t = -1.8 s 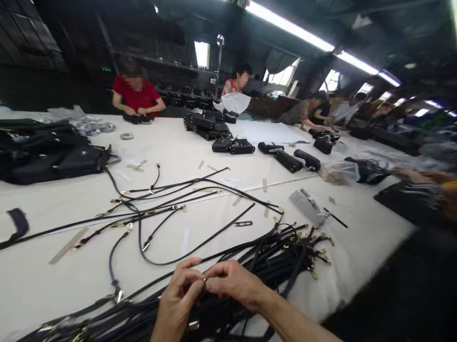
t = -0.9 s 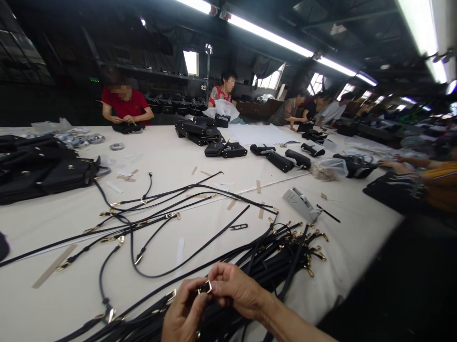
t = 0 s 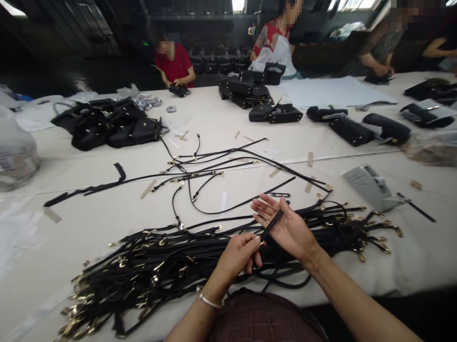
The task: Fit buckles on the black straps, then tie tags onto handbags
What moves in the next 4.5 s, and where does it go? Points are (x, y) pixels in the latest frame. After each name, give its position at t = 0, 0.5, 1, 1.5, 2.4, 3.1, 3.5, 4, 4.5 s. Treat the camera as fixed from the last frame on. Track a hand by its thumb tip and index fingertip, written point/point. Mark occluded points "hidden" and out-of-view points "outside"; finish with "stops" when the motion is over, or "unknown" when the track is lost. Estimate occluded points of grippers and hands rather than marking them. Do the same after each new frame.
black strap with gold buckle: (263, 238) (256, 233) (257, 233) (255, 231) (255, 228) (251, 236) (254, 238) (251, 234) (252, 235)
left hand: (262, 238)/(263, 250) (254, 237)/(258, 245) (255, 236)/(260, 240) (253, 240)/(255, 226) (261, 238)/(257, 224) (257, 240)/(252, 233) (262, 246)/(258, 235) (252, 243)/(249, 236) (247, 235)/(248, 232)
right hand: (281, 194)/(261, 196) (262, 220)/(260, 221) (262, 226)/(261, 226) (257, 233)/(257, 230) (261, 227)/(257, 222) (258, 224)/(271, 231) (257, 231)/(271, 240) (251, 230)/(261, 240) (250, 242)/(251, 232)

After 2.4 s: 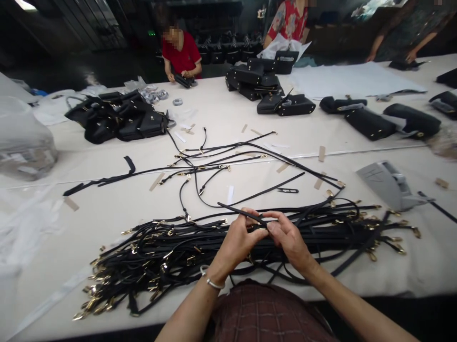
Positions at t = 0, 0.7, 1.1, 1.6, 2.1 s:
black strap with gold buckle: (261, 223) (257, 231) (261, 234) (258, 229) (258, 230)
left hand: (268, 234)/(264, 219) (264, 236)/(259, 228) (269, 241)/(265, 231) (258, 238)/(256, 231) (254, 230)/(255, 227)
right hand: (269, 223)/(263, 218) (266, 220)/(279, 227) (264, 226)/(278, 235) (258, 225)/(268, 236) (257, 237)/(258, 227)

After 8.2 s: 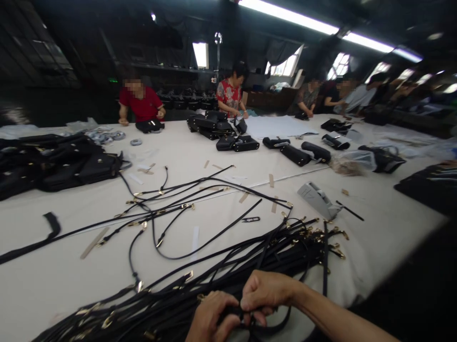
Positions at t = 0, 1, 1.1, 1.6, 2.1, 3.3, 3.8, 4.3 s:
black strap with gold buckle: (243, 314) (207, 299) (206, 285) (204, 261) (207, 258) hidden hidden hidden
long black strap: (189, 255) (189, 255) (189, 255) (189, 255) (192, 245) (205, 272) (203, 281) (227, 284)
left hand: (237, 321)/(238, 312) (142, 335)/(142, 330) outside (136, 293)/(139, 281) (184, 251)/(186, 253) (95, 260)/(99, 258) (77, 284)/(81, 281) (224, 261)/(235, 272)
right hand: (239, 308)/(247, 323) (249, 274)/(262, 284) (263, 253)/(277, 263) (248, 230)/(249, 233) (208, 260)/(213, 265) (250, 272)/(248, 272) unknown

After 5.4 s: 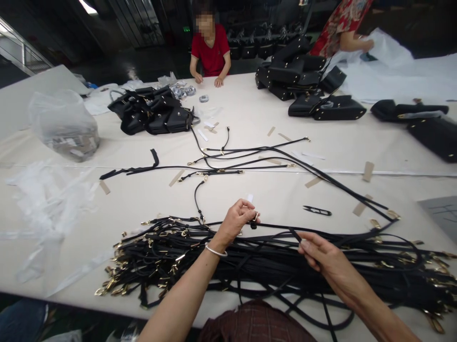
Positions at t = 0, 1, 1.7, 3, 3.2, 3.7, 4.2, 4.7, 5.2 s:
long black strap: (307, 247) (302, 287) (293, 284) (292, 278) (295, 278) (295, 267) (298, 276) (311, 287) (296, 277)
short black strap with gold buckle: (253, 220) (276, 259) (273, 260) (273, 258) (278, 259) (266, 248) (284, 259) (300, 292) (283, 277)
left hand: (256, 211)/(254, 210) (280, 241)/(274, 248) (281, 243)/(271, 255) (274, 243)/(274, 255) (280, 254)/(276, 258) (275, 258)/(272, 248) (291, 268)/(294, 264) (309, 292)/(304, 299) (291, 280)/(285, 286)
right hand: (301, 239)/(297, 235) (292, 265)/(282, 267) (281, 266)/(274, 265) (284, 267)/(285, 268) (286, 263)/(290, 267) (297, 270)/(292, 258) (280, 263)/(276, 233) (334, 224)/(307, 217) (304, 271)/(295, 260)

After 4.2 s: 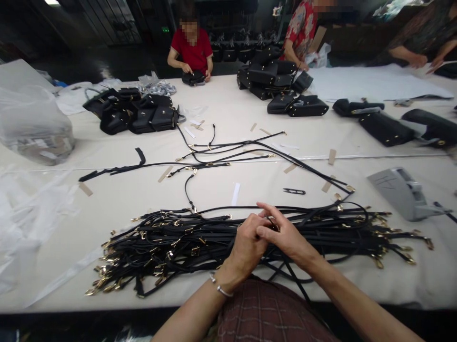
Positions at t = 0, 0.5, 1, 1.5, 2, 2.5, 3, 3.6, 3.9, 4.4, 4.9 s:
long black strap: (276, 233) (286, 239) (275, 236) (276, 234) (276, 235) (279, 246) (273, 240) (264, 233) (264, 224) (263, 228) (264, 230)
short black strap with gold buckle: (266, 224) (279, 248) (266, 239) (267, 236) (267, 237) (269, 238) (268, 237) (259, 232) (258, 223) (257, 227) (258, 230)
left hand: (271, 229)/(273, 226) (285, 245)/(282, 253) (272, 239)/(267, 245) (267, 235)/(272, 233) (268, 239)/(269, 228) (276, 240)/(272, 232) (277, 238)/(271, 227) (273, 238)/(269, 230) (258, 230)/(257, 226) (264, 232)/(261, 224) (263, 240)/(262, 225)
right hand: (261, 224)/(258, 206) (299, 189)/(281, 187) (280, 229)/(274, 225) (278, 229)/(278, 229) (275, 231)/(275, 229) (274, 236)/(274, 236) (279, 231)/(265, 223) (256, 213)/(242, 213) (258, 214)/(262, 218) (263, 216)/(272, 226) (260, 220)/(269, 227)

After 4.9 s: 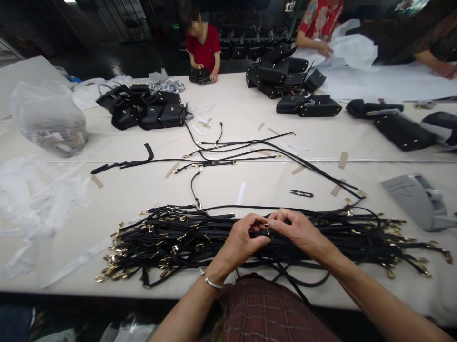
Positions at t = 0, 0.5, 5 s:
long black strap: (271, 230) (269, 229) (277, 242)
right hand: (268, 220)/(277, 227) (269, 217)/(271, 229) (277, 252)/(280, 250)

